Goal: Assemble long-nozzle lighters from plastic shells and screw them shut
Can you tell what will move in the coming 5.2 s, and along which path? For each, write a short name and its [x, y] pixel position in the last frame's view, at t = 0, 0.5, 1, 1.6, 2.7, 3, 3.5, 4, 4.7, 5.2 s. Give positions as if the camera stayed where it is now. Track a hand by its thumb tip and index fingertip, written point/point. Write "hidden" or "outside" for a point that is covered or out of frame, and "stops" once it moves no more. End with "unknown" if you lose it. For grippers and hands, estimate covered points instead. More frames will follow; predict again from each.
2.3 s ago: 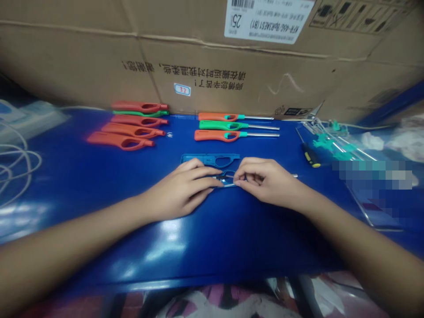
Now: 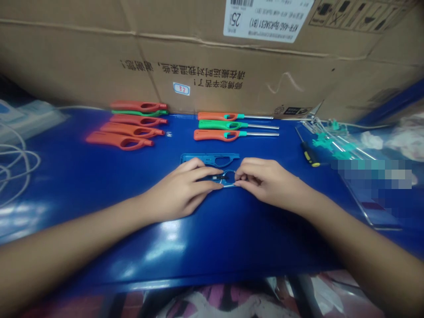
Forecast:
teal plastic trigger: hidden hidden hidden hidden [244, 167] [236, 171] [233, 177] [229, 180] stops
left hand: [210, 191]/[224, 188] [209, 190]/[225, 186] [209, 192]/[223, 188] [207, 195]/[224, 193] [209, 189]/[220, 176] [210, 189]/[221, 178] [211, 190]/[223, 182] [211, 191]/[223, 182] [210, 190]/[223, 180] [210, 190]/[231, 183]
right hand: [238, 181]/[239, 184] [235, 181]/[236, 181] [314, 146]/[311, 136] [318, 133]/[317, 129] [255, 170]/[257, 172] [248, 178]/[250, 181] [245, 178]/[249, 184] [241, 183]/[244, 187] [238, 185]/[239, 189] [240, 186]/[239, 189]

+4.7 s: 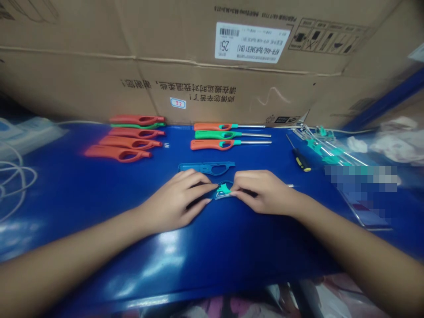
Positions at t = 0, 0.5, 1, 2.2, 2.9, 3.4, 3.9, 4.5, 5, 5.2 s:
blue lighter shell half with metal nozzle: [218, 192] [219, 190] [220, 192] [217, 190] [214, 193] [213, 191] [212, 191] [208, 192] [207, 197] [206, 196]
teal plastic trigger: [223, 189] [225, 188] [227, 190] [226, 190] [223, 195] [222, 194] [221, 193] [216, 194] stops
left hand: [208, 199]/[220, 188] [207, 199]/[228, 191] [207, 199]/[226, 187] [205, 200]/[224, 186] [220, 198]/[227, 193] [218, 198]/[227, 192] [218, 196]/[227, 193] [212, 200]/[218, 182] [210, 200]/[210, 195] [210, 200]/[211, 194]
right hand: [234, 192]/[236, 197] [236, 193]/[236, 196] [237, 192]/[237, 194] [231, 195]/[235, 184] [226, 198]/[223, 188] [225, 197]/[222, 184] [227, 198]/[220, 183] [229, 197]/[220, 194] [230, 198]/[220, 195] [230, 200]/[224, 197]

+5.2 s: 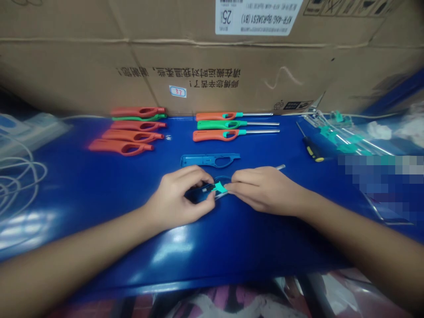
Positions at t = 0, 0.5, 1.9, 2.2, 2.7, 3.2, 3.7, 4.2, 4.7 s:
left hand: [213, 192]/[214, 187] [210, 192]/[214, 189] [215, 189]/[216, 177] [217, 186]/[218, 177] [218, 186]/[220, 177] [213, 191]/[218, 183] stops
right hand: [234, 192]/[228, 189] [234, 191]/[230, 192] [232, 195]/[223, 176] [243, 187]/[233, 179] [245, 182]/[250, 191] [248, 185]/[245, 185] [234, 193]/[229, 192] [236, 194]/[228, 193] [249, 165]/[240, 162]

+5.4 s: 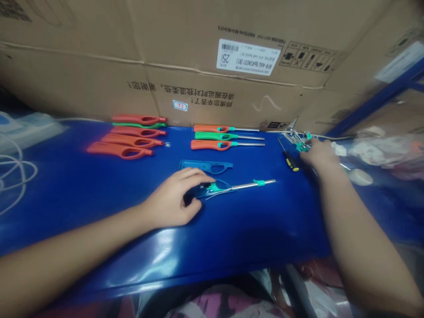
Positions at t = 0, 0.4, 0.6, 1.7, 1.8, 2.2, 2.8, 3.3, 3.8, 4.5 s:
clear gas tank with valve: hidden hidden hidden hidden [256, 130] [202, 173] [192, 183] [196, 186] [198, 191] [198, 190]
black and yellow screwdriver: [288, 160] [288, 160] [288, 160] [288, 160] [288, 160] [288, 160] [289, 157] [281, 156] stops
left hand: [194, 198]/[216, 184] [194, 198]/[216, 183] [193, 198]/[216, 184] [198, 197]/[217, 183] [206, 190]/[218, 177] [214, 180]/[216, 179] [199, 186]/[203, 179] [201, 188]/[204, 194] [207, 194]/[206, 193] [206, 193]/[205, 191]
right hand: [300, 152]/[306, 143] [299, 151]/[307, 144] [291, 146]/[300, 140] unknown

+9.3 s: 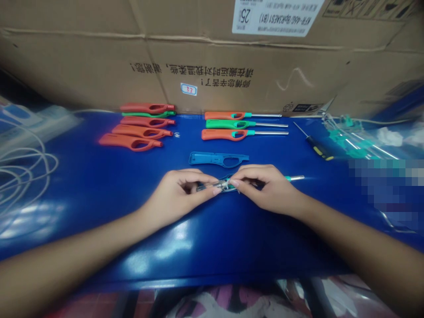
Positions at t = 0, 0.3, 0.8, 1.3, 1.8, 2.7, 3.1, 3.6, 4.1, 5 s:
left hand: [220, 190]/[220, 186] [220, 191]/[220, 185] [220, 189]/[223, 183] [215, 192]/[221, 183] [210, 196]/[214, 187] [208, 192]/[216, 189] [208, 196]/[214, 193] [207, 197]/[212, 190] [208, 195]/[213, 192] [210, 194]/[213, 192]
right hand: [232, 183]/[229, 188] [232, 183]/[231, 187] [231, 182]/[230, 186] [233, 180]/[229, 182] [234, 192]/[222, 185] [233, 196]/[219, 182] [234, 198]/[218, 188] [235, 198]/[219, 191] [230, 196]/[225, 191] [230, 199]/[219, 187]

